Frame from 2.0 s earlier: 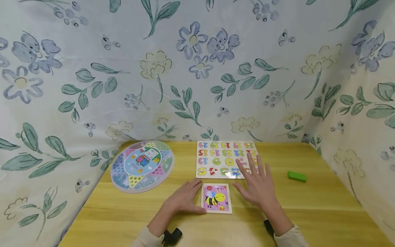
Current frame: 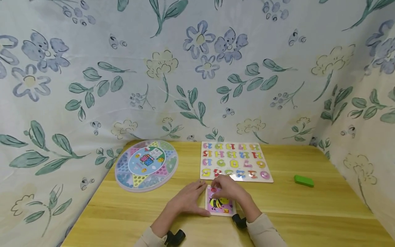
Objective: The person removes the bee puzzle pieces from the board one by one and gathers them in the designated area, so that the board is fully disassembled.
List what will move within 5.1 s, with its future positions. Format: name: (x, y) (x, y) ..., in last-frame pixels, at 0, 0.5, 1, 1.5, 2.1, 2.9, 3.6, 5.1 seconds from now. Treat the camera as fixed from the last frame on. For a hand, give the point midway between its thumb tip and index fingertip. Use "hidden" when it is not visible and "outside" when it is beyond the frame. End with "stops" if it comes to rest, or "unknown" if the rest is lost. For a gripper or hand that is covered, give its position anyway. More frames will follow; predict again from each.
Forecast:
pink puzzle piece with red flower: (214, 191) (214, 190) (214, 190) (214, 190) (215, 190) (214, 189) (217, 190) (236, 192)
right hand: (214, 194) (214, 194) (215, 193) (216, 194) (216, 193) (217, 193) (220, 194) (241, 194)

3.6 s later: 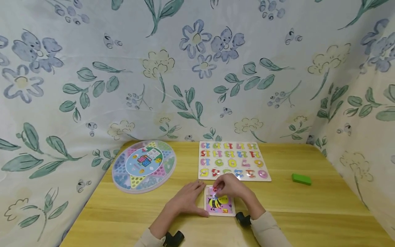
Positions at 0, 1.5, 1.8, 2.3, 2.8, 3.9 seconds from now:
pink puzzle piece with red flower: (215, 190) (234, 192) (238, 191) (241, 192) (241, 192) hidden
right hand: (218, 194) (239, 193) (242, 193) (246, 194) (245, 194) (223, 194)

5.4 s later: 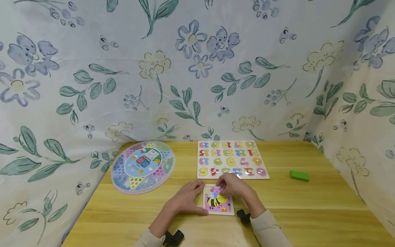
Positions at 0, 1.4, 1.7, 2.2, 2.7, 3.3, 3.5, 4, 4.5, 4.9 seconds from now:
pink puzzle edge piece: (218, 189) (220, 190) (222, 190) (227, 190) (237, 189) (242, 188) (244, 188) (249, 189) stops
right hand: (221, 193) (224, 193) (226, 193) (233, 192) (242, 192) (247, 191) (249, 190) (253, 191) stops

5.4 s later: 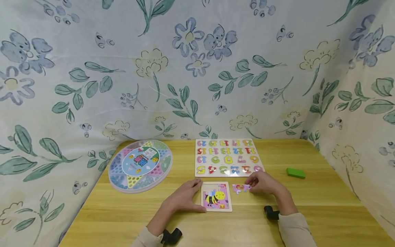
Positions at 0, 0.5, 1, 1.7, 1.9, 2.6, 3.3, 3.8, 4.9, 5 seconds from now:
right hand: (251, 189) (250, 189) (246, 187) (231, 190) (228, 190) stops

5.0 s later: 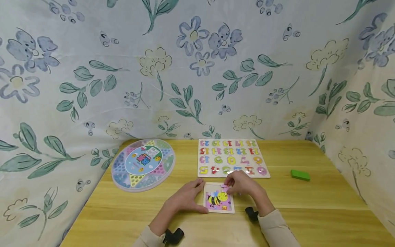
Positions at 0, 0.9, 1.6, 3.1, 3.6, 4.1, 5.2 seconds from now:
pink puzzle corner piece with bee antennae: (225, 189) (232, 189) (240, 189) (258, 189) stops
right hand: (229, 191) (236, 191) (246, 192) (264, 192) (265, 192) (265, 192) (263, 190)

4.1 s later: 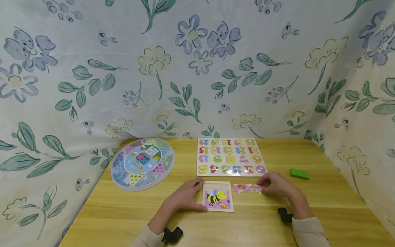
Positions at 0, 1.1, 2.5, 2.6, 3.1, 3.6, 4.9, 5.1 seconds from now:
right hand: (264, 191) (262, 188) (237, 189) (235, 190) (225, 193) (215, 197) (212, 198) (212, 198)

